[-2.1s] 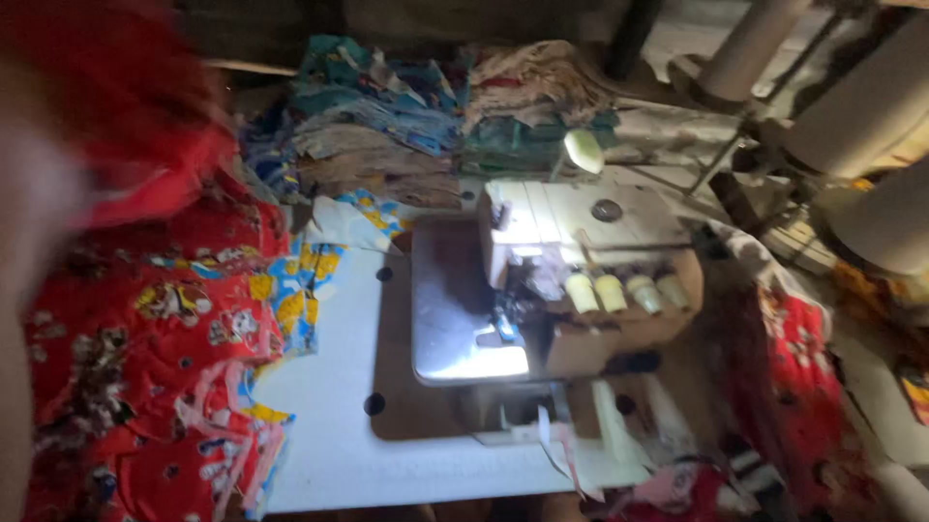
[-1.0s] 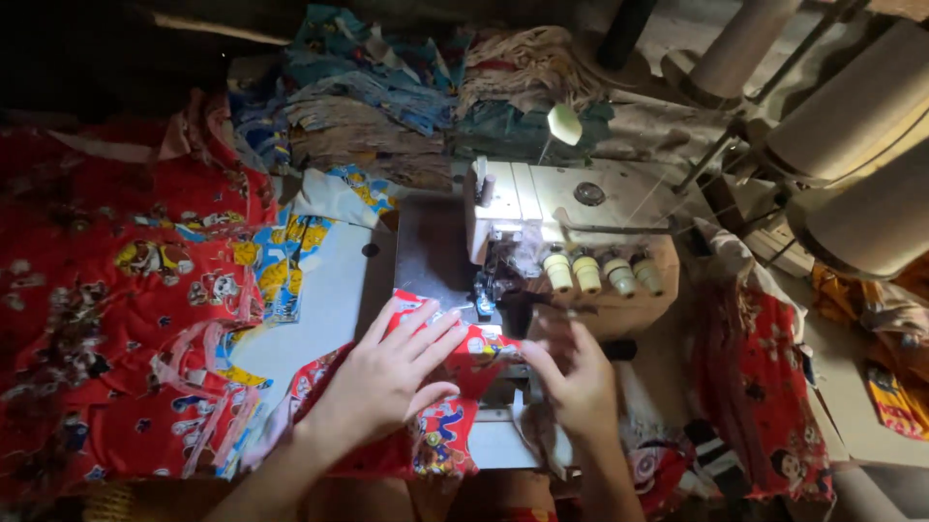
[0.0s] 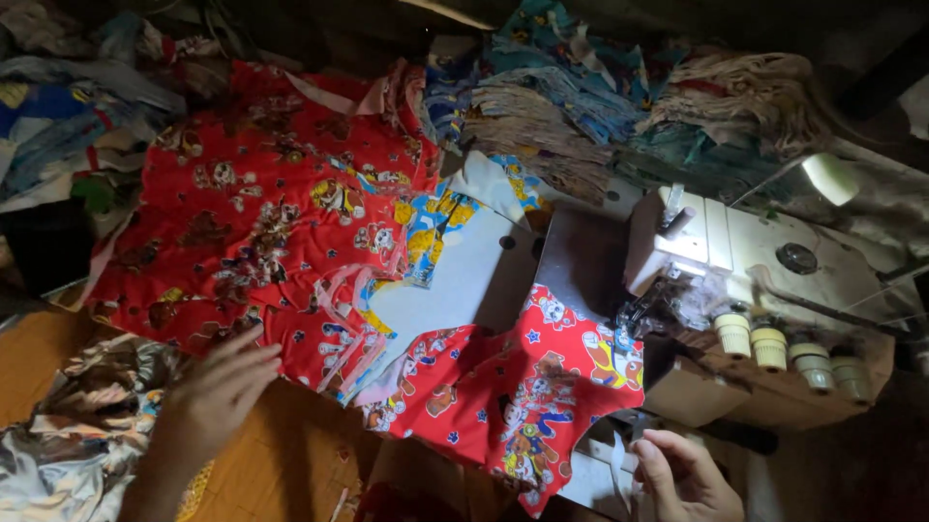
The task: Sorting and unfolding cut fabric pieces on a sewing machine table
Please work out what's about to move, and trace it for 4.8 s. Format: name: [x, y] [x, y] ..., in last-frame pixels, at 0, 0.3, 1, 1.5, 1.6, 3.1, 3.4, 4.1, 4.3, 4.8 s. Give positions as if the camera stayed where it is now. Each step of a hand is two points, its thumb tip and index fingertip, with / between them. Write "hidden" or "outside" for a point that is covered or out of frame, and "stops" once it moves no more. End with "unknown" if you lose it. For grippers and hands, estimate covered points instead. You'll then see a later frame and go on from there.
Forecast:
red cartoon-print shirt panel: [508, 391] [508, 391] [508, 391] [508, 391] [508, 391] [582, 451] [566, 441] [560, 384] [575, 422] [640, 435]
red shirt panel with pink reverse: [261, 239] [257, 241] outside [554, 446] [555, 433] [509, 354] [515, 337] [473, 352] [539, 431] [628, 444]
left hand: [270, 377]/[282, 363] [253, 285]/[257, 287] [551, 418]/[503, 431] [370, 404]/[387, 385] [344, 357]/[325, 376] [604, 400]/[615, 356] [591, 369]/[614, 322] [528, 355]/[514, 335] [610, 477]/[632, 449] [588, 418]/[649, 406]
right hand: [649, 441]/[650, 431] [661, 451]/[662, 440] [536, 473]/[575, 371] [709, 494]/[704, 479] [720, 498]/[722, 482] [618, 426]/[640, 426] [614, 404]/[642, 396] [621, 388]/[600, 404] [662, 409]/[640, 422] [601, 454]/[646, 390]

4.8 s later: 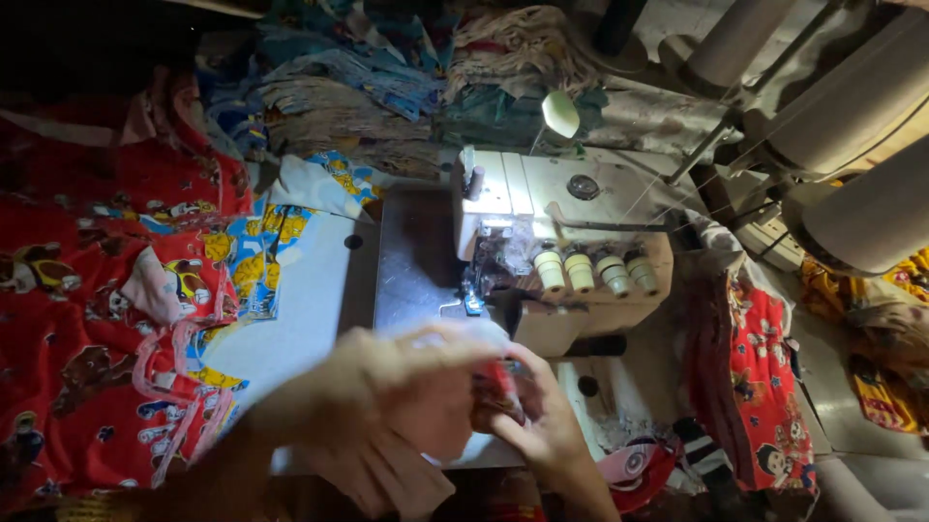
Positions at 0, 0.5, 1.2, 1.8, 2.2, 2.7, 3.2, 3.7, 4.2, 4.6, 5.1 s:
red cartoon-print shirt panel: [496, 389] [458, 348] [445, 316] [445, 316] [445, 316] [445, 316] [445, 316] [445, 316] [440, 323] [469, 319] [469, 319]
red shirt panel with pink reverse: [414, 428] [379, 397] [361, 339] [361, 339] [361, 339] [361, 339] [361, 339] [361, 339] [332, 431] [353, 413] [392, 400]
small gooseneck sewing lamp: [560, 115] [560, 115] [562, 99] [585, 109] [601, 107] [579, 169] [596, 162] [613, 163] [637, 172] stops
left hand: [440, 395]/[488, 363] [430, 321]/[444, 281] [492, 114]/[497, 127] [521, 131]/[524, 158] [504, 94]/[513, 110] [498, 95]/[516, 131] [491, 119]/[497, 113] [497, 123]/[503, 109] [400, 348]/[414, 338] [411, 327]/[407, 323] [465, 334]/[491, 285]
right hand: [480, 416]/[504, 341] [512, 371]/[519, 361] [539, 129]/[550, 63] [575, 120]/[583, 77] [623, 111]/[623, 70] [600, 185]/[591, 150] [596, 176]/[598, 157] [620, 180]/[628, 149] [525, 377]/[515, 365] [462, 367]/[442, 328] [473, 387]/[484, 382]

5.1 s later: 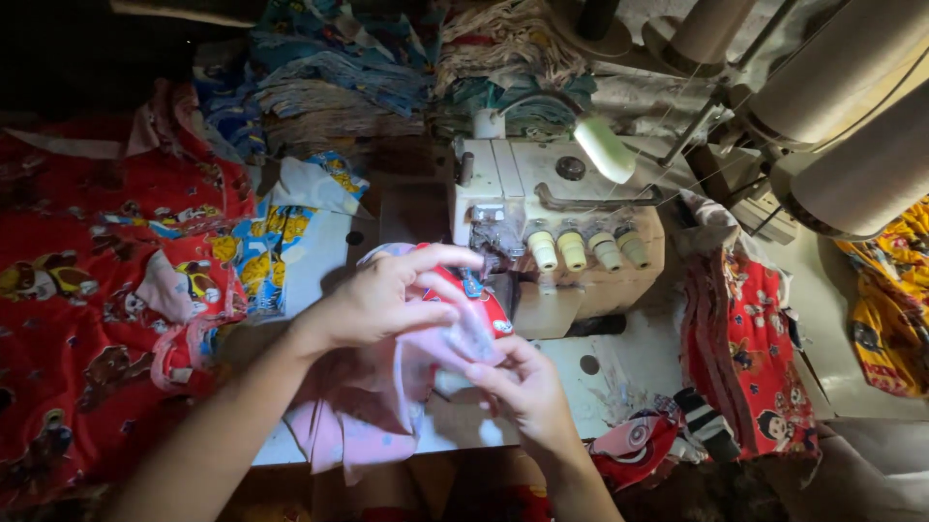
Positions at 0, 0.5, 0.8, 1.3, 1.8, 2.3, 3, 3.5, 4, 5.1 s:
red cartoon-print shirt panel: [472, 297] [438, 268] [428, 254] [398, 228] [410, 362] [483, 431] [433, 409] [572, 474] [585, 449] hidden
red shirt panel with pink reverse: [385, 377] [380, 346] [383, 343] [366, 348] [413, 391] [496, 381] [509, 413] [537, 454] [545, 399] [426, 485]
left hand: [457, 318]/[479, 270] [475, 324]/[477, 302] [451, 332]/[454, 288] [410, 277]/[410, 232] [462, 466]/[443, 465] [368, 424]/[375, 442] [182, 412]/[191, 400] [422, 432]/[431, 426] [496, 488]/[494, 454] unknown
right hand: [470, 371]/[481, 366] [500, 347]/[499, 340] [489, 354]/[488, 361] [485, 323]/[494, 357] [522, 351]/[513, 347] [647, 349]/[621, 331] [546, 442]/[530, 446] [573, 386]/[575, 378] [593, 288]/[613, 288] outside

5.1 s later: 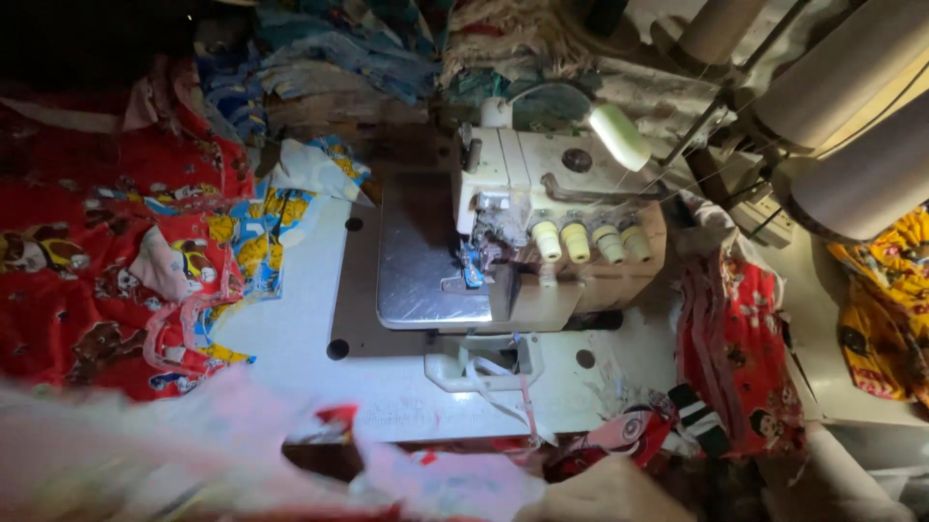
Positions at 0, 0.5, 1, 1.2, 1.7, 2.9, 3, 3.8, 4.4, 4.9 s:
red cartoon-print shirt panel: hidden [416, 339] [403, 320] stops
red shirt panel with pink reverse: [421, 479] [352, 413] hidden hidden hidden hidden hidden hidden hidden hidden
small red and pink sleeve piece: hidden hidden hidden [746, 330] [742, 319] [778, 349] [804, 374] [530, 417] [475, 422] [417, 416]
right hand: outside [517, 483]/[518, 488] unknown

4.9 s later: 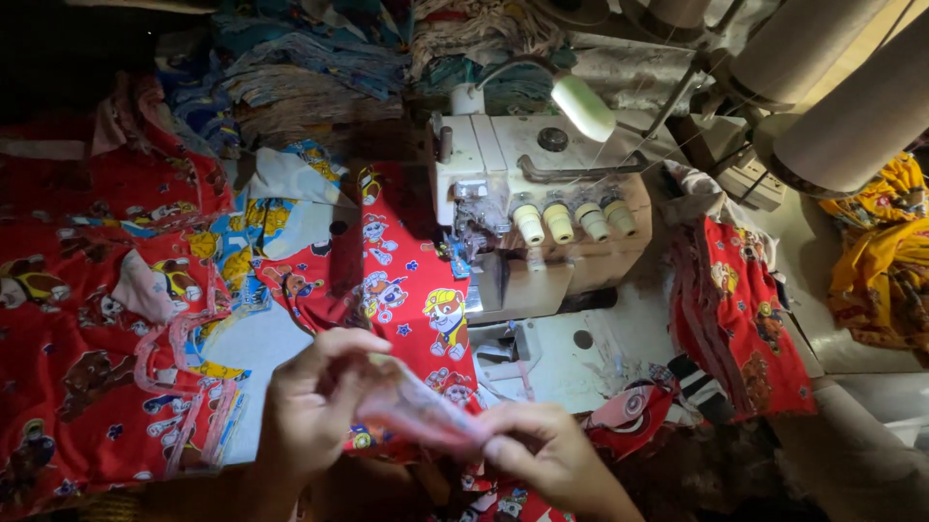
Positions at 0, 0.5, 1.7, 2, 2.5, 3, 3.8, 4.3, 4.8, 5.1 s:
red cartoon-print shirt panel: [399, 297] [399, 297] [412, 378] [358, 390] [393, 383] [393, 385] [402, 416] [440, 406] [395, 387] [403, 395]
small red and pink sleeve piece: [418, 409] [417, 363] [415, 291] [415, 291] [421, 264] [422, 267] [425, 271] [421, 278] [402, 263] [401, 257]
left hand: [375, 357]/[385, 346] [446, 276]/[446, 272] [364, 322]/[335, 279] [271, 355]/[257, 320] [423, 321]/[424, 292] [407, 296]/[408, 288] [466, 336]/[470, 331] [434, 383]/[438, 358] [406, 313]/[408, 301] [407, 389]/[386, 351]
right hand: [490, 437]/[471, 432] [459, 382]/[457, 374] [470, 347]/[468, 340] [448, 347]/[441, 346] [458, 352]/[464, 361] [461, 349]/[469, 356] [479, 319]/[467, 306] [464, 363]/[460, 364] [453, 363]/[453, 365] [453, 362]/[447, 359]

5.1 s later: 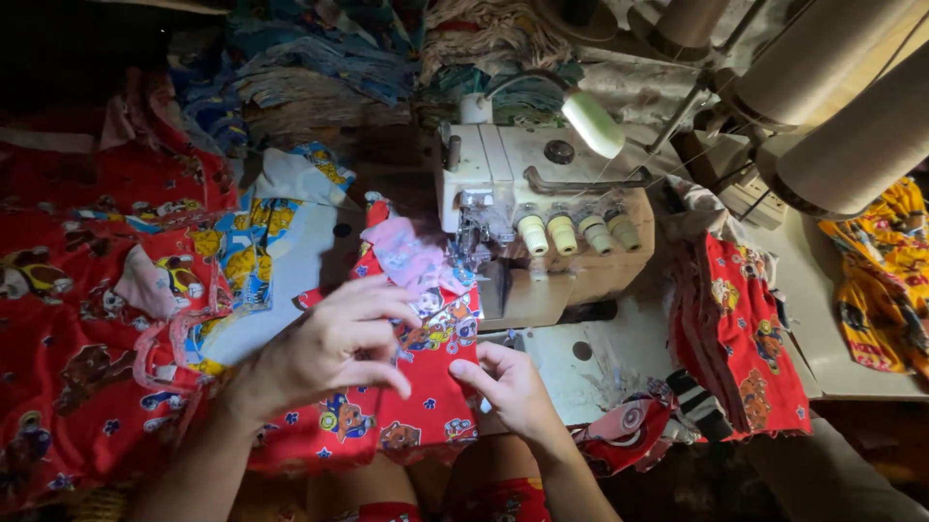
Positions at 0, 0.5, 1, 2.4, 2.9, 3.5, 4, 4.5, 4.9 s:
red cartoon-print shirt panel: [406, 399] [394, 388] [377, 349] [474, 401] [443, 494] [402, 340] [415, 323] stops
small red and pink sleeve piece: [411, 261] [419, 262] [440, 283] [481, 359] [387, 463] hidden hidden hidden hidden
small red and pink sleeve piece: [755, 331] [755, 331] [755, 331] [755, 331] [755, 331] [755, 331] [755, 331] [745, 306] [781, 332]
left hand: [412, 393]/[393, 354] [413, 294]/[417, 281] [483, 354]/[470, 352] [393, 521]/[383, 497] [155, 274]/[186, 273] [438, 244]/[419, 252] [344, 320]/[351, 311] [339, 367]/[348, 358] [319, 371]/[334, 363]
right hand: [457, 368]/[450, 364] [458, 368]/[451, 365] [458, 377]/[452, 376] [370, 386]/[338, 358] [611, 438]/[611, 437] [466, 400]/[476, 395] [735, 313]/[728, 317] [716, 309]/[710, 302] [855, 303]/[810, 283]

